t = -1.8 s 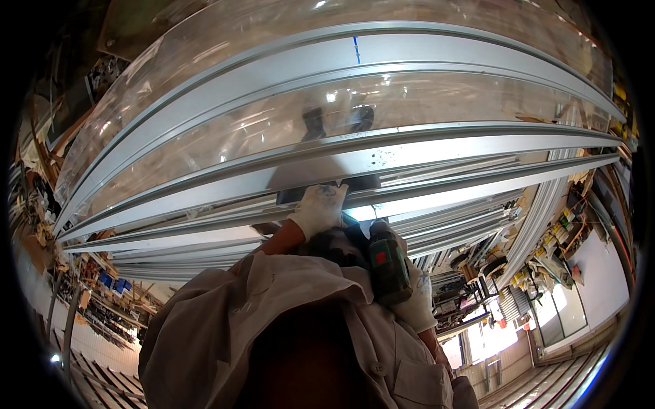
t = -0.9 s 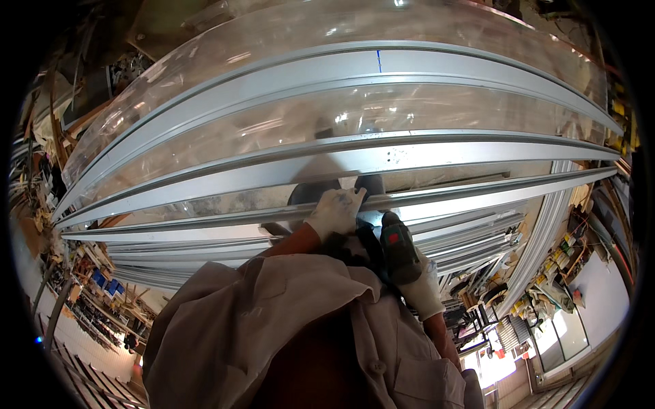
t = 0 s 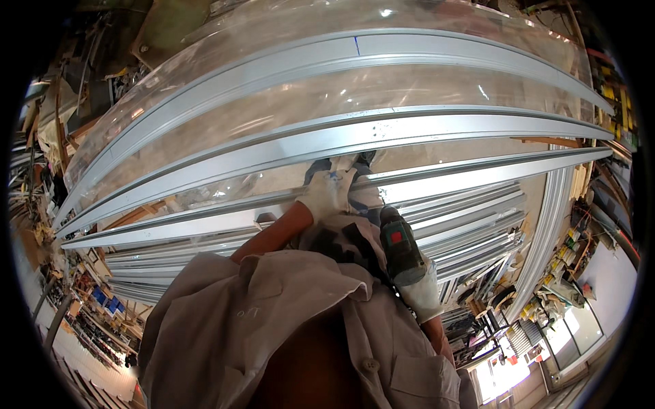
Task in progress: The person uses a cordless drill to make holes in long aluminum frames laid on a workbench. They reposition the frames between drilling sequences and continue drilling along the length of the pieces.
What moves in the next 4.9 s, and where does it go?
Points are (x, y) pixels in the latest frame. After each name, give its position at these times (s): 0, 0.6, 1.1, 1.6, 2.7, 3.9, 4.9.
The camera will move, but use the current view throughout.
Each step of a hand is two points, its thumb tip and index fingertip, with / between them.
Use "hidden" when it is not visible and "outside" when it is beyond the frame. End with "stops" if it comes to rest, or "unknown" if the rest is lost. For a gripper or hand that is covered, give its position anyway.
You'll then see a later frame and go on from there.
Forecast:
green cordless drill: (400, 246) (397, 246) (396, 247) (390, 246) (379, 249) stops
long aluminum frame: (363, 190) (363, 191) (363, 190) (362, 191) (361, 200) stops
left hand: (357, 212)/(350, 171) (355, 213)/(350, 173) (355, 212)/(349, 169) (356, 211)/(349, 172) (350, 219)/(349, 183) (343, 215)/(349, 179) (344, 219)/(344, 181)
right hand: (391, 268)/(397, 258) (389, 266)/(394, 254) (387, 267)/(394, 254) (383, 260)/(391, 249) (366, 264)/(380, 251) (364, 263)/(376, 251) (360, 264)/(378, 246)

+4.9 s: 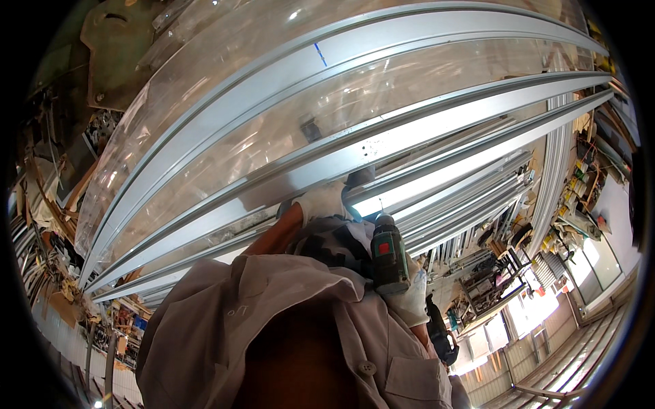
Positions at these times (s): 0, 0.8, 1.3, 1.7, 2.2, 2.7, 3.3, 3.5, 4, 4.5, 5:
green cordless drill: (388, 256) (389, 254) (389, 255) (390, 255) (390, 254) (391, 254) (392, 254) (387, 243) (394, 235) (387, 229) (393, 246)
long aluminum frame: (361, 200) (362, 200) (361, 200) (362, 200) (362, 200) (363, 201) (364, 201) (365, 202) (362, 196) (358, 188) (358, 178)
left hand: (350, 222)/(342, 179) (352, 221)/(343, 185) (351, 221)/(344, 188) (352, 221)/(344, 185) (352, 222)/(342, 179) (353, 222)/(345, 184) (352, 223)/(342, 185) (355, 221)/(345, 193) (355, 220)/(344, 193) (351, 205)/(346, 189) (344, 198)/(345, 183)
right hand: (372, 276)/(387, 252) (378, 273)/(388, 255) (374, 279)/(389, 254) (375, 280)/(389, 253) (374, 277)/(389, 252) (375, 278)/(390, 254) (382, 270)/(390, 255) (382, 258)/(393, 246) (389, 256)/(395, 242) (386, 247)/(392, 237) (391, 268)/(399, 248)

